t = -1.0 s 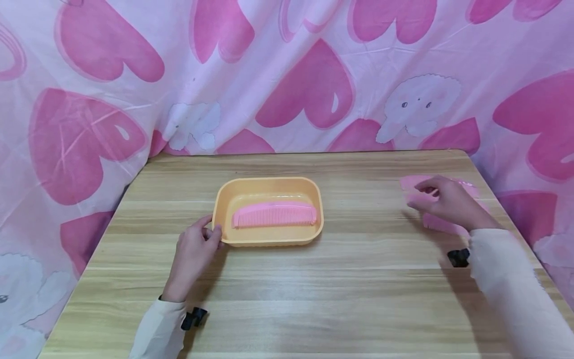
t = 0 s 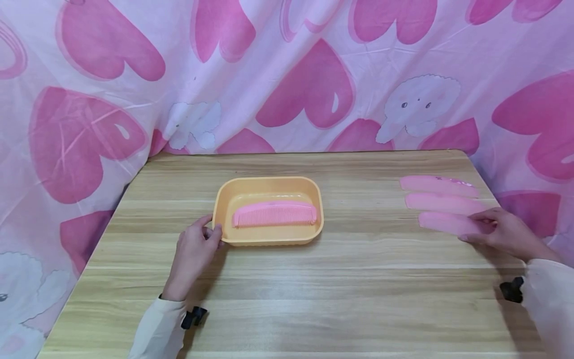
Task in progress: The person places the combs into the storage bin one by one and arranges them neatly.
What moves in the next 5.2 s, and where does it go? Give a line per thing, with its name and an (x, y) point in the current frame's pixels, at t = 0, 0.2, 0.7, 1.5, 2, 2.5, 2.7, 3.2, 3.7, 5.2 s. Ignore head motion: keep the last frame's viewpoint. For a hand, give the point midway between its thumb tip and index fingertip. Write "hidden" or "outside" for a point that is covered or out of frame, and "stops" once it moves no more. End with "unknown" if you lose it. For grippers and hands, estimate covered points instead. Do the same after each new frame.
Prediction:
pink plastic comb: (465, 226) (457, 226) (441, 224) (409, 223) (392, 206) (359, 189) (339, 186) (295, 190) (275, 198) (272, 203)
right hand: (469, 230) (462, 229) (449, 229) (418, 229) (405, 214) (371, 196) (353, 192) (309, 197) (289, 203) (283, 203)

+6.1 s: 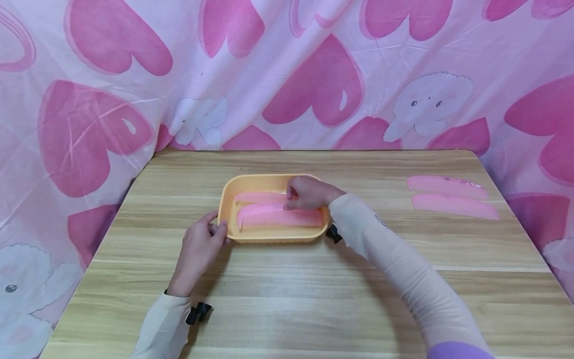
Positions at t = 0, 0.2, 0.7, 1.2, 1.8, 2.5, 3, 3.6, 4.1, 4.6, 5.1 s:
pink plastic comb: (277, 200) (277, 201) (278, 204) (279, 210) stops
pink plastic comb: (456, 205) (456, 205) (456, 205) (456, 205) (456, 205) (456, 205) (456, 205) (456, 205) (461, 206) (457, 205) (437, 208)
right hand: (288, 205) (288, 206) (293, 207) (299, 219) (298, 222) (301, 212) (345, 188) (430, 200) (474, 211) (474, 211) (449, 213)

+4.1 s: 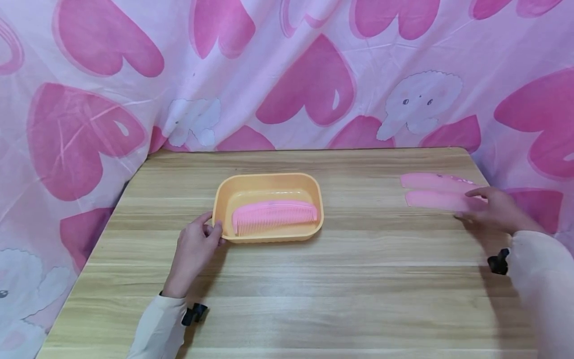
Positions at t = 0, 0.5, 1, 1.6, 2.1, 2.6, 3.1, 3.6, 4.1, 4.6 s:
pink plastic comb: (448, 201) (444, 201) (424, 203) (391, 205) (374, 205) (373, 204) (364, 190) (333, 181) (287, 188) (273, 203)
right hand: (466, 207) (466, 208) (441, 209) (407, 209) (394, 212) (393, 210) (385, 198) (356, 187) (313, 196) (293, 207)

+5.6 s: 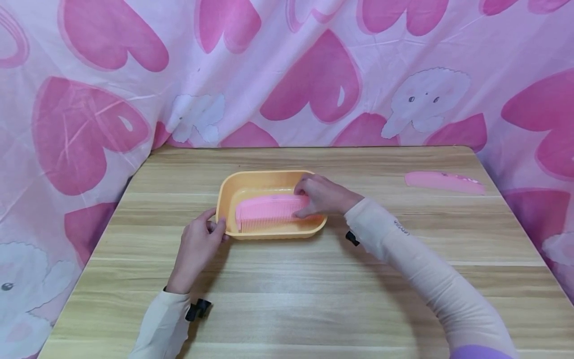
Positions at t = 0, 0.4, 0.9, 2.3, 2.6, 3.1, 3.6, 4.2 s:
pink comb with printed mark: (446, 182) (446, 182) (446, 182) (441, 180) (439, 181) (420, 184) (395, 186) (374, 188)
right hand: (295, 208) (303, 199) (342, 186) (457, 183) (453, 185) (434, 187) (409, 190) (388, 193)

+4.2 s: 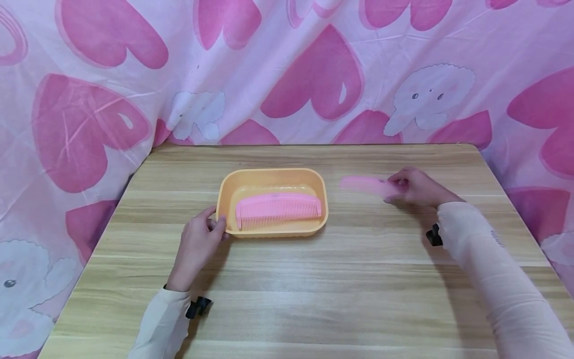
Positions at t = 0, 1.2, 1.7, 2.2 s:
pink comb with printed mark: (376, 186) (370, 182) (361, 173) (315, 176)
right hand: (390, 192) (385, 190) (378, 182) (335, 182)

